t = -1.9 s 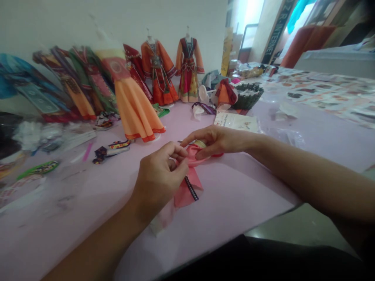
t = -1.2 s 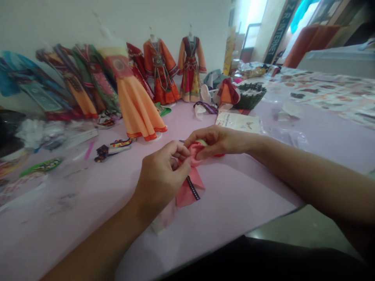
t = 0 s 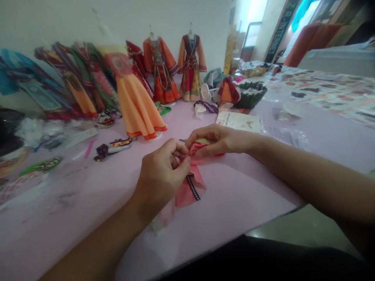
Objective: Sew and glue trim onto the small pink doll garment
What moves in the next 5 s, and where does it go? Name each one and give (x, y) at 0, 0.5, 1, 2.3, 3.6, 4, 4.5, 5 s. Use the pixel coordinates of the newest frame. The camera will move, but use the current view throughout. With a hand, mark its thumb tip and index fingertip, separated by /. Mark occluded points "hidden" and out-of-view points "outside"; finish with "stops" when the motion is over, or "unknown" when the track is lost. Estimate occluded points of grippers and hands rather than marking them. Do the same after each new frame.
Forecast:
left hand: (190, 159)/(188, 158) (196, 159)/(186, 156) (195, 160)/(190, 156) (191, 153)/(189, 147) (190, 149)/(187, 157) (189, 150)/(185, 159) (194, 152)/(190, 158) (191, 151)/(190, 157)
right hand: (196, 159)/(188, 154) (195, 155)/(187, 152) (195, 153)/(186, 149) (200, 153)/(188, 146) (201, 159)/(183, 147) (202, 159)/(184, 148) (201, 165)/(182, 150) (207, 168)/(185, 154)

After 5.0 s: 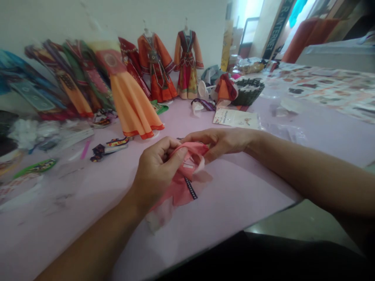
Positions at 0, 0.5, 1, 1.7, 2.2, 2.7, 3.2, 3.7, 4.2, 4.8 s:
small pink doll garment with dark trim: (185, 174) (184, 174) (185, 174) (185, 173) (185, 174) (186, 174) (186, 175) (187, 175) (188, 173) (187, 163)
left hand: (188, 149)/(186, 155) (189, 150)/(182, 162) (192, 148)/(188, 158) (193, 148)/(188, 159) (192, 150)/(191, 159) (194, 157)/(191, 157) (195, 159)/(191, 159) (193, 161)/(193, 160) (195, 160)/(193, 161) (207, 172)/(212, 165)
right hand: (204, 166)/(181, 153) (202, 160)/(181, 147) (200, 157)/(181, 145) (198, 157)/(180, 146) (198, 159)/(180, 146) (196, 156)/(180, 143) (199, 160)/(179, 147) (197, 159)/(179, 146) (196, 155)/(179, 142) (194, 146)/(181, 133)

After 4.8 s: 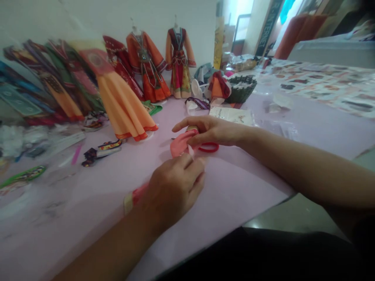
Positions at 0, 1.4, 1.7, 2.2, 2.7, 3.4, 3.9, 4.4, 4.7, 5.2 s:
small pink doll garment with dark trim: (180, 164) (178, 172) (178, 173) (179, 171) (179, 160) (180, 177) stops
left hand: (202, 172)/(206, 164) (197, 162)/(185, 163) (196, 162)/(182, 169) (185, 163)/(187, 161) (201, 169)/(191, 177) (189, 157)/(181, 159) (189, 157)/(182, 163) (186, 159)/(183, 163) (184, 157)/(180, 161) (185, 159)/(184, 160)

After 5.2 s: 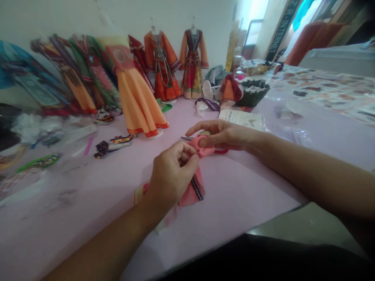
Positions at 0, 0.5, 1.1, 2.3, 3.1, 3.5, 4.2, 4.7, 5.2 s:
left hand: (197, 157)/(196, 158) (197, 159)/(197, 160) (196, 158)/(194, 161) (193, 157)/(191, 159) (191, 148)/(188, 147) (204, 158)/(195, 149) (199, 158)/(199, 155) (199, 153)/(198, 155) (195, 155)/(195, 150)
right hand: (202, 146)/(189, 136) (202, 145)/(190, 140) (203, 143)/(192, 139) (204, 145)/(193, 139) (204, 142)/(191, 136) (201, 144)/(191, 140) (200, 139)/(191, 135) (199, 138)/(191, 134) (200, 142)/(190, 135)

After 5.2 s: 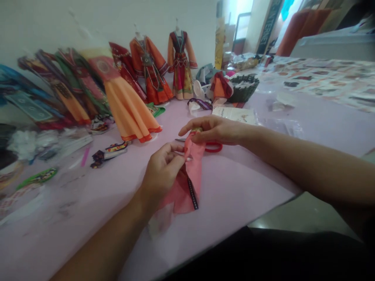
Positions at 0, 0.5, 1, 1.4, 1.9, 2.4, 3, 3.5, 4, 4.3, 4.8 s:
small pink doll garment with dark trim: (185, 176) (183, 177) (175, 174) (174, 174) (175, 174) (174, 173) (175, 172) (177, 171) (180, 171) (182, 171) (184, 171)
left hand: (187, 157)/(188, 152) (184, 149)/(182, 159) (172, 147)/(171, 147) (172, 142)/(169, 150) (176, 141)/(175, 149) (174, 141)/(172, 150) (174, 142)/(175, 148) (176, 141)/(178, 144) (182, 146)/(181, 148) (184, 147)/(182, 148) (187, 147)/(185, 148)
right hand: (191, 143)/(181, 137) (185, 133)/(181, 125) (179, 162)/(189, 153) (186, 153)/(188, 155) (179, 159)/(186, 156) (187, 150)/(192, 149) (178, 152)/(186, 151) (182, 138)/(183, 129) (180, 148)/(180, 142) (179, 147)/(192, 144) (179, 142)/(191, 142)

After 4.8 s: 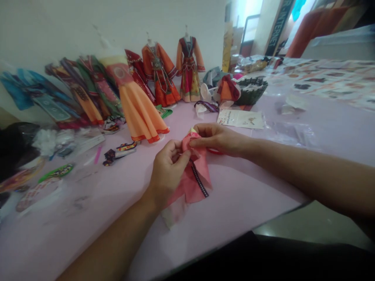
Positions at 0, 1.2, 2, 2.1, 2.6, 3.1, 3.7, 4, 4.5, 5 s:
left hand: (194, 148)/(192, 149) (196, 151)/(195, 155) (196, 150)/(197, 150) (197, 151)/(198, 150) (197, 150)/(197, 146) (192, 148)/(189, 146) (183, 143)/(178, 146) (183, 144)/(180, 147) (185, 145)/(183, 147) (186, 145)/(184, 147)
right hand: (187, 144)/(198, 143) (185, 144)/(204, 138) (184, 142)/(201, 138) (185, 141)/(200, 138) (185, 138)/(199, 140) (193, 136)/(199, 132) (189, 152)/(192, 149) (191, 148)/(193, 149) (189, 150)/(195, 150) (190, 151)/(194, 150)

